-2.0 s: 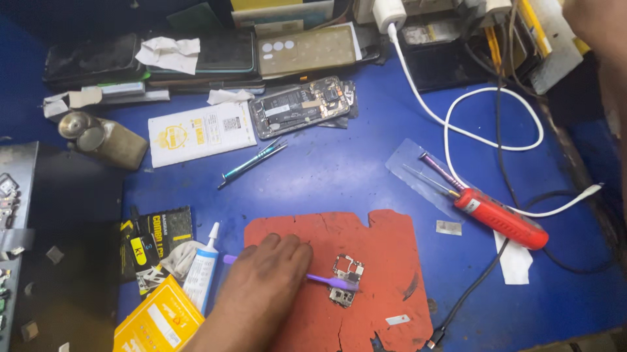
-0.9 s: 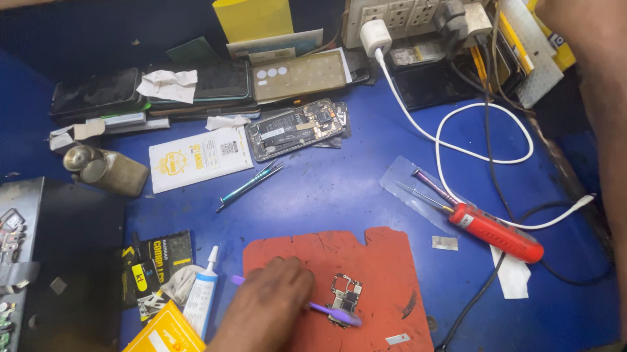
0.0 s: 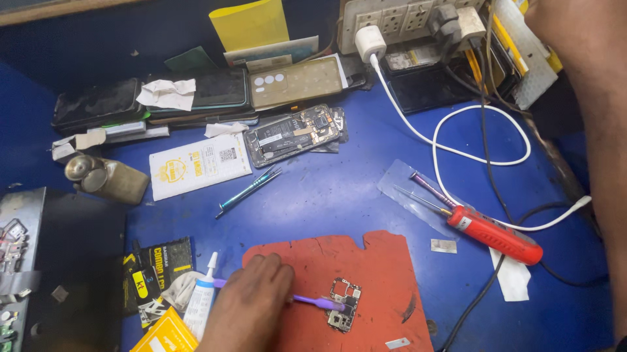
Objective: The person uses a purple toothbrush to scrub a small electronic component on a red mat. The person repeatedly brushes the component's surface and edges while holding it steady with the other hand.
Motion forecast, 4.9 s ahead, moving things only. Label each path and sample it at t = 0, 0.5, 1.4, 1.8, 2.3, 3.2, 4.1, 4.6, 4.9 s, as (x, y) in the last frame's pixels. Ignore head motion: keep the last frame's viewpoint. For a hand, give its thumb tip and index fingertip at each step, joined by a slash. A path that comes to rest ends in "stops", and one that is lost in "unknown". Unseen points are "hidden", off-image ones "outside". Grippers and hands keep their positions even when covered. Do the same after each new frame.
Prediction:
purple toothbrush: (297, 298) (310, 308) (300, 298) (320, 308) (306, 295) (341, 305) (370, 267) (353, 283) (360, 272)
left hand: (292, 296)/(290, 290) (295, 298)/(290, 295) (291, 296)/(296, 284) (299, 299)/(305, 286) (292, 292)/(297, 281) (319, 295)/(313, 255) (342, 334)/(345, 272) (320, 318)/(340, 275) (337, 336)/(340, 274)
right hand: (533, 31)/(539, 13) (505, 41)/(509, 10) (377, 253)/(360, 235) (397, 247)/(364, 233) (384, 253)/(363, 244) (354, 307)/(335, 298) (396, 262)/(385, 253) (385, 273)/(368, 268) (388, 270)/(377, 265)

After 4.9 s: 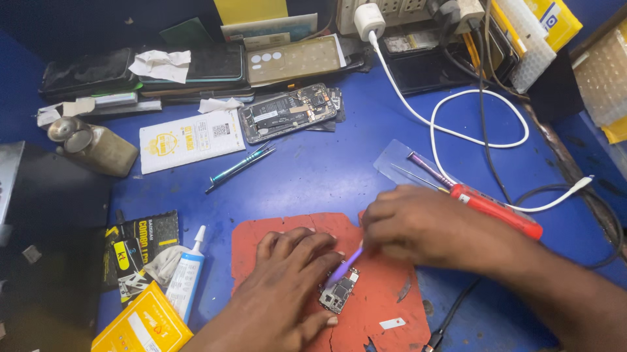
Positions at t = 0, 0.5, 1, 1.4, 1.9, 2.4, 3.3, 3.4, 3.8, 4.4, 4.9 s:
purple toothbrush: (355, 257) (354, 262) (346, 279) (360, 264) (346, 282) (364, 253) (362, 261) (350, 281) (351, 281) (351, 284) (352, 276)
left hand: (329, 322)/(334, 258) (315, 319)/(339, 262) (320, 322)/(335, 260) (323, 323)/(339, 261) (328, 324)/(339, 261) (323, 325)/(334, 259) (323, 326)/(336, 261) (323, 328)/(336, 261) (324, 329)/(337, 261) (326, 335)/(336, 261) (328, 333)/(334, 261)
right hand: (383, 255)/(373, 250) (382, 263)/(367, 258) (382, 267)/(366, 259) (387, 263)/(374, 256) (378, 268)/(368, 260) (383, 264)/(368, 260) (385, 269)/(375, 266) (387, 271)/(374, 266) (383, 273)/(372, 267) (385, 274)/(373, 269) (384, 274)/(369, 267)

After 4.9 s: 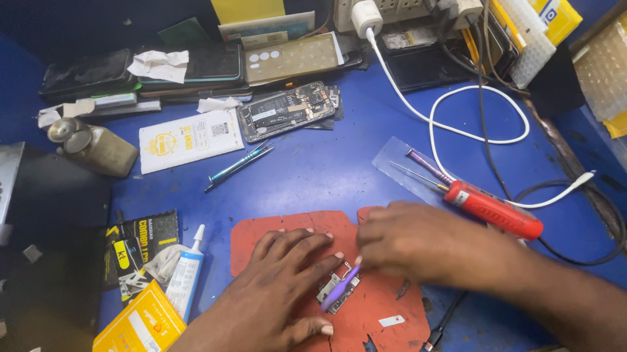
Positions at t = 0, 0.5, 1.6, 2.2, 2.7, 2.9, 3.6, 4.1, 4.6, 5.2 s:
purple toothbrush: (352, 274) (364, 265) (343, 289) (345, 285) (357, 263) (349, 279) (360, 260) (345, 286) (352, 277) (350, 275)
left hand: (329, 331)/(334, 259) (330, 304)/(338, 261) (326, 307)/(336, 259) (329, 313)/(335, 258) (331, 317)/(337, 258) (330, 319)/(334, 257) (331, 319)/(333, 258) (331, 320)/(333, 258) (337, 324)/(339, 256) (328, 332)/(335, 258)

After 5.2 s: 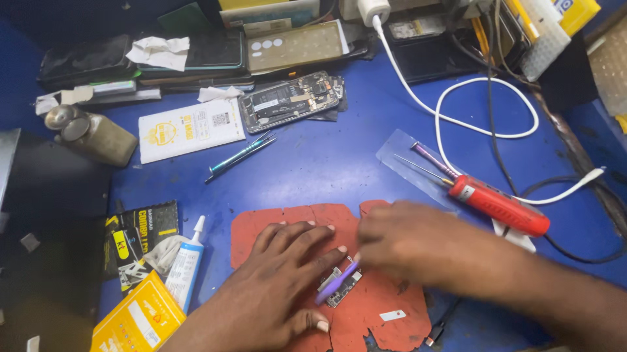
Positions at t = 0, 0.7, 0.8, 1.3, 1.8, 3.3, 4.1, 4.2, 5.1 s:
purple toothbrush: (351, 269) (344, 281) (362, 257) (343, 282) (360, 255) (357, 262) (345, 284) (359, 267) (353, 272)
right hand: (390, 268)/(375, 261) (387, 273)/(371, 266) (388, 268)/(375, 262) (385, 273)/(364, 263) (385, 267)/(367, 262) (388, 274)/(364, 264) (392, 280)/(366, 266) (391, 277)/(368, 266) (385, 278)/(363, 270)

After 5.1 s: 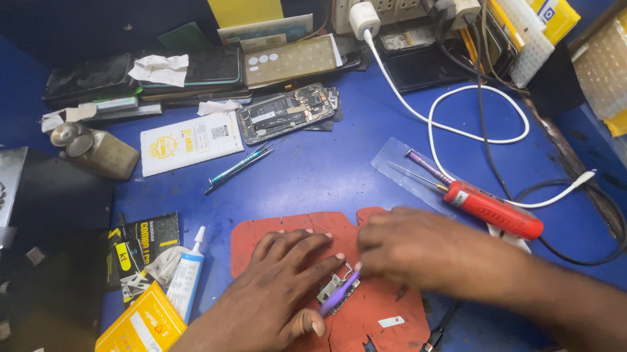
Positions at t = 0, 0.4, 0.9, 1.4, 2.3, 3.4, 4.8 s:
purple toothbrush: (352, 279) (353, 273) (351, 281) (343, 294) (342, 292) (353, 271) (341, 282)

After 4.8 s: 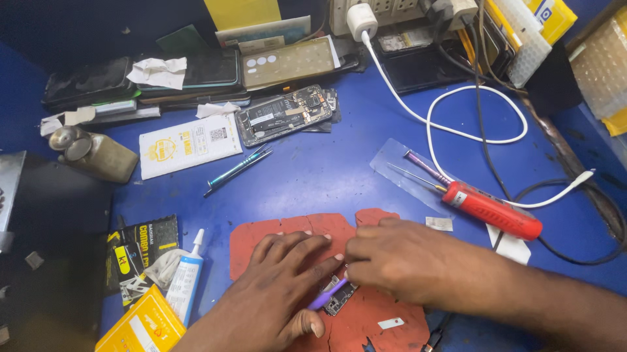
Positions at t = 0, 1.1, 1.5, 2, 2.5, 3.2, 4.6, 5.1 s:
purple toothbrush: (341, 284) (358, 267) (346, 289) (358, 271) (343, 296) (347, 288) (360, 267) (350, 286)
right hand: (385, 280)/(365, 270) (382, 286)/(369, 278) (384, 285)/(370, 277) (386, 284)/(371, 275) (383, 284)/(367, 279) (380, 290)/(370, 282) (386, 282)/(366, 276) (393, 282)/(372, 275)

